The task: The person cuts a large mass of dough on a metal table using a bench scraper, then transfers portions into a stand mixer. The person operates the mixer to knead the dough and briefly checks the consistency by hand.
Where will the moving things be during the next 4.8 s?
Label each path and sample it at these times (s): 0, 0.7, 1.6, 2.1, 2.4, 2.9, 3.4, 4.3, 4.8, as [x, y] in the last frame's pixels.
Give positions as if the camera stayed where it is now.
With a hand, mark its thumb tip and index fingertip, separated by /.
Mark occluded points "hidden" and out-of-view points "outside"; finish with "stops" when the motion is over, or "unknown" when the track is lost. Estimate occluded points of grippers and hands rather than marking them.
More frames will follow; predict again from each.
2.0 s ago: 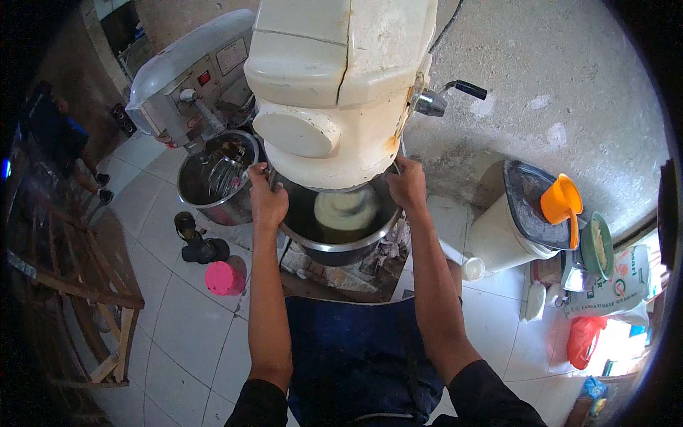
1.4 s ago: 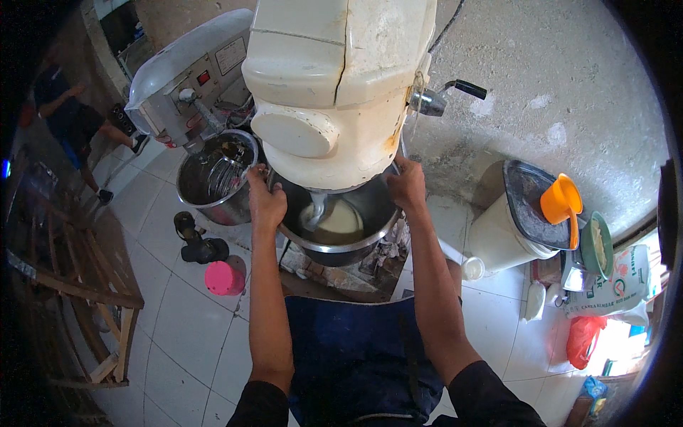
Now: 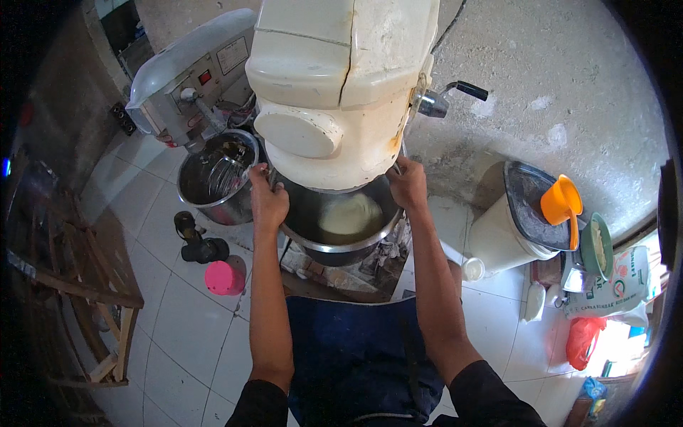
left hand: [277, 185]/[262, 163] [276, 181]/[261, 160] [276, 181]/[261, 160] [276, 181]/[261, 161] [276, 181]/[260, 161] [277, 183]/[265, 156] [296, 221]/[255, 197] [279, 183]/[264, 150] [285, 183]/[264, 151]
right hand: [386, 169]/[391, 155] [386, 166]/[391, 151] [387, 165]/[390, 152] [387, 166]/[391, 152] [387, 165]/[390, 152] [390, 160]/[391, 153] [388, 206]/[404, 191] [445, 85]/[426, 82] [416, 164]/[404, 157]

